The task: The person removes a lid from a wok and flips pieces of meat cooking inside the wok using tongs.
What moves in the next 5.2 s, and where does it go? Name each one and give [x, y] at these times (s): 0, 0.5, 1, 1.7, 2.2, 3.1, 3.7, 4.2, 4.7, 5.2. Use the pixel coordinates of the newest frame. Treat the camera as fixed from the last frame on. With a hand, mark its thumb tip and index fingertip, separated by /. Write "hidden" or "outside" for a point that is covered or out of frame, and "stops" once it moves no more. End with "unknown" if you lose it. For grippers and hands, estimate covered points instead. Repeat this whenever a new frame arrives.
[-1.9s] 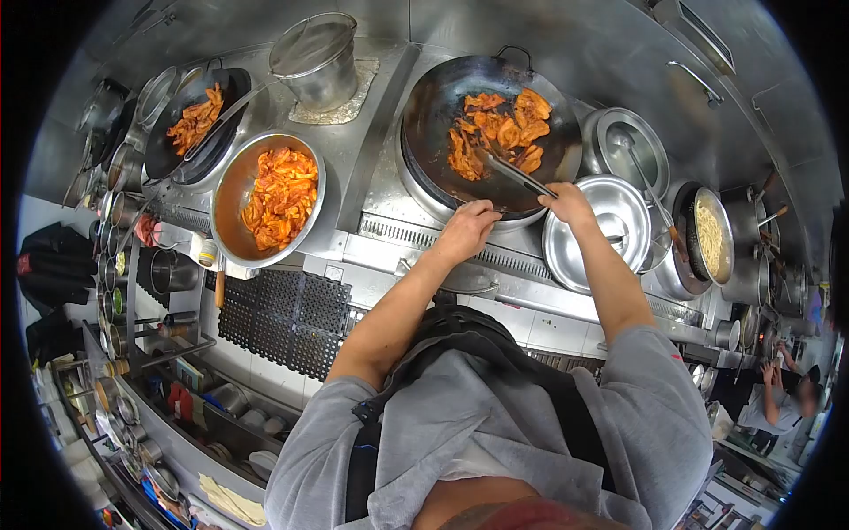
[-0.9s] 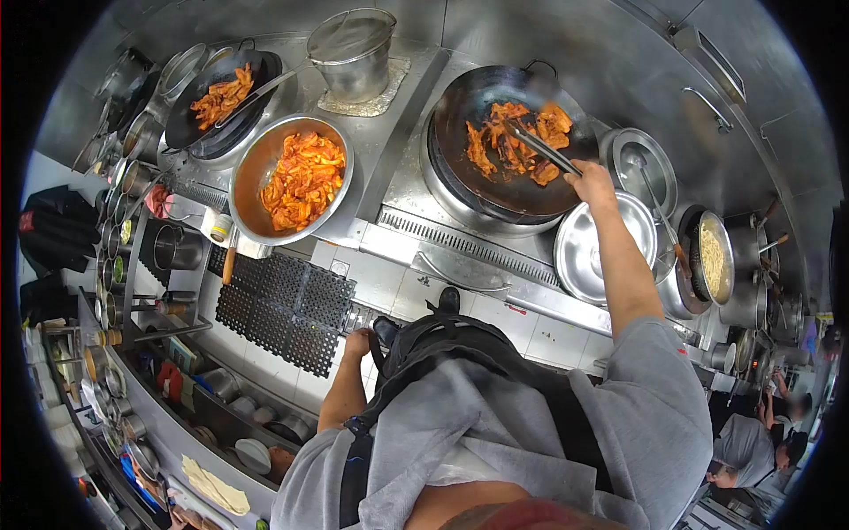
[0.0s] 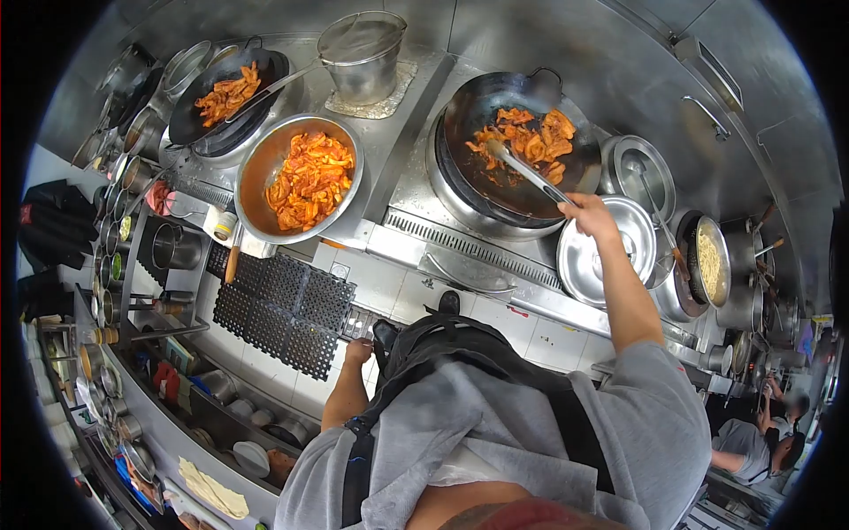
metal tongs: [531, 175] [572, 199] [552, 177] [538, 158] [540, 172] [537, 174] [559, 169] [592, 172] [561, 168] [584, 171]
left hand: [373, 346]/[370, 341] [370, 339]/[369, 335] [375, 336]/[376, 332] [373, 339]/[374, 336] [375, 331]/[375, 326] [378, 333]/[378, 330] [377, 330]/[379, 327] [379, 326]/[378, 326] [377, 327]/[377, 322] [377, 332]/[379, 333]
right hand: [562, 206]/[562, 197] [593, 232]/[600, 223] [579, 204]/[582, 193] [555, 184]/[563, 177] [562, 202]/[567, 190] [549, 197]/[558, 191] [575, 195]/[581, 187] [600, 204]/[607, 201] [573, 194]/[580, 184] [597, 200]/[608, 188]

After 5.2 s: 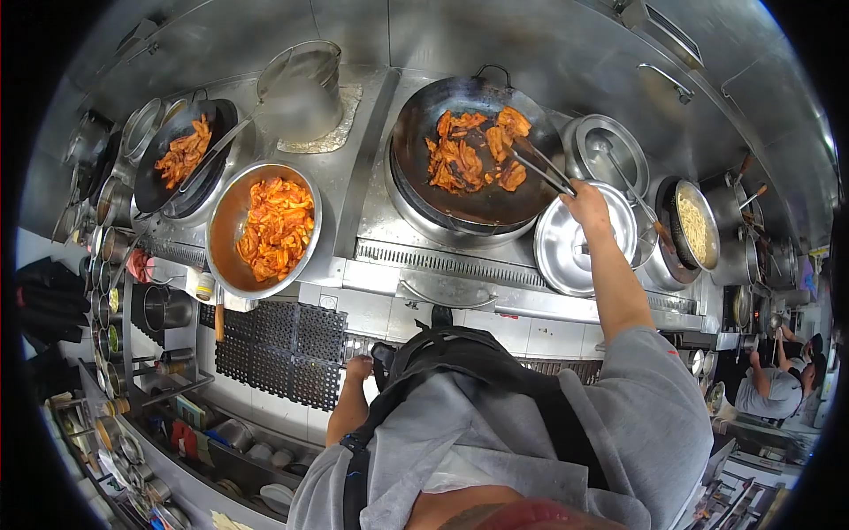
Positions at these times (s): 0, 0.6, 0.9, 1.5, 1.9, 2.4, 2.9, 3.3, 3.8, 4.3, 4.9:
metal tongs: [544, 168] [545, 161] [531, 170] [541, 165] [520, 150] [548, 168] [533, 139] [547, 189] [567, 190] [548, 174] [531, 111]
right hand: [563, 196]/[572, 181] [568, 188]/[574, 173] [549, 192]/[557, 188] [560, 193]/[566, 184] [532, 174]/[540, 167] [570, 194]/[577, 180] [549, 163]/[554, 163] [583, 214]/[582, 191] [601, 219]/[602, 196] [586, 193]/[583, 181] [557, 128]/[558, 118]

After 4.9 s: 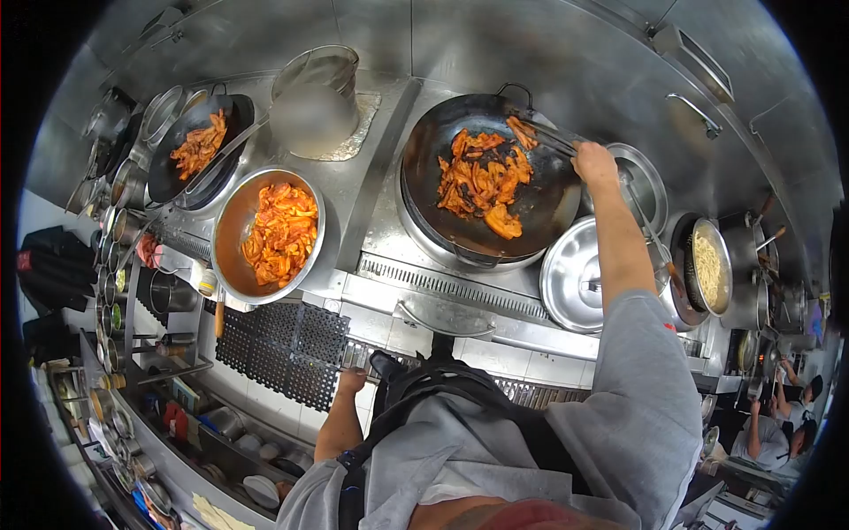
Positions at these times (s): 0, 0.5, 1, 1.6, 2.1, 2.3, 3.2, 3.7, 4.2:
metal tongs: [549, 138] [568, 186] [577, 210] [573, 199] [564, 183] [568, 170] [574, 179] [577, 186] [576, 188]
right hand: [575, 159]/[577, 148] [594, 214]/[604, 199] [607, 237]/[610, 220] [615, 216]/[613, 211] [597, 202]/[598, 193] [594, 200]/[599, 191] [597, 208]/[602, 191] [606, 217]/[612, 196] [600, 220]/[604, 201]

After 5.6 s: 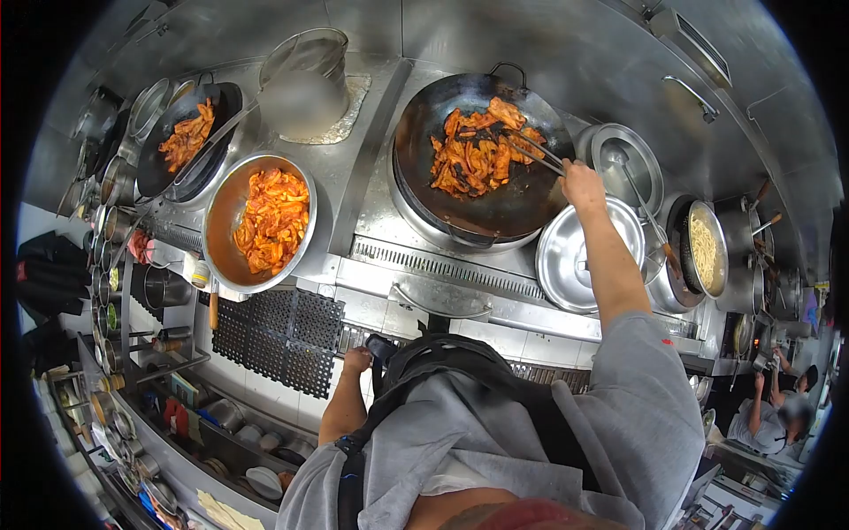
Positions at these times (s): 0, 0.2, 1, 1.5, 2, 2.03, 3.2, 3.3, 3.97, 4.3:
metal tongs: [535, 150] [537, 144] [431, 166] [178, 244] [188, 239] [193, 242] [563, 177] [567, 188] [531, 205] [528, 161]
left hand: [370, 355]/[369, 352] [369, 353]/[369, 352] [356, 368]/[358, 367] [298, 377]/[300, 376] [264, 386]/[264, 385] [267, 382]/[267, 381] [494, 253]/[499, 249] stops
right hand: [563, 179]/[568, 168] [564, 171]/[568, 157] [476, 204]/[479, 181] [197, 246]/[191, 227] [207, 256]/[208, 227] [213, 261]/[216, 231] [587, 207]/[590, 201] [594, 216]/[598, 210] [556, 236]/[561, 221] [551, 195]/[561, 187]

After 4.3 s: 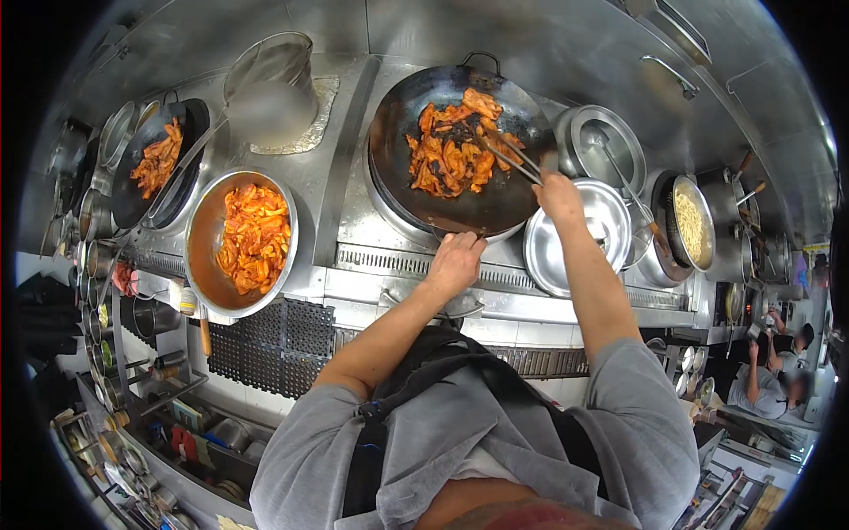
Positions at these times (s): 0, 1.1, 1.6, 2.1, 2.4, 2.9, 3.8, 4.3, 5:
metal tongs: [509, 154] [512, 142] [514, 137] [568, 199] [529, 196] [502, 160] [625, 291] [617, 295] [614, 282]
left hand: [478, 253]/[483, 244] [473, 255]/[482, 246] [473, 255]/[482, 246] [473, 252]/[482, 246] [480, 248]/[487, 242] [482, 246]/[487, 242] [497, 306]/[501, 308] [501, 310]/[503, 309] [514, 289]/[514, 285]
right hand: [536, 187]/[545, 178] [542, 175]/[548, 158] [537, 170]/[544, 160] [574, 244]/[592, 230] [551, 233]/[557, 215] [528, 188]/[533, 176] [626, 330]/[637, 315] [628, 327]/[639, 307] [635, 305]/[634, 279]

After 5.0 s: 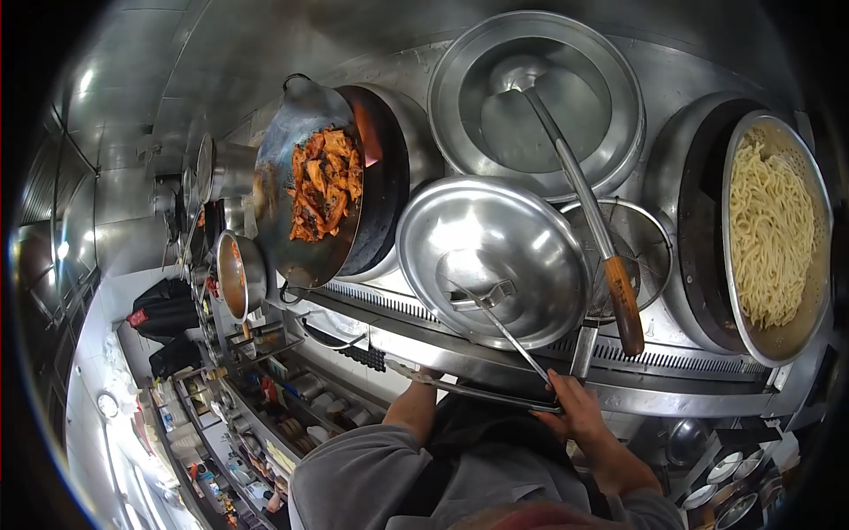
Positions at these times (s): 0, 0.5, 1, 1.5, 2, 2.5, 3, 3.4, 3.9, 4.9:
metal tongs: [488, 368] [484, 350] [487, 346] [485, 343] [484, 341] [484, 341] [499, 350] [537, 366] outside [246, 514]
round steel wok lid: [491, 264] [491, 264] [491, 264] [491, 264] [491, 264] [491, 264] [491, 264] [472, 277] [277, 299] [214, 312]
left hand: [442, 318]/[448, 312] [450, 274]/[457, 268] [449, 295]/[457, 289] [447, 301]/[456, 295] [444, 304]/[455, 299] [445, 309]/[457, 303] [439, 361]/[438, 344] [466, 321]/[464, 309] [238, 300]/[238, 281] [271, 378]/[269, 365]
right hand: [537, 415]/[551, 372] [539, 397]/[552, 353] [542, 395]/[556, 349] [541, 390]/[554, 345] [542, 389]/[553, 342] [541, 390]/[552, 344] [531, 410]/[552, 364] [546, 457]/[593, 437] outside [282, 513]/[294, 514]

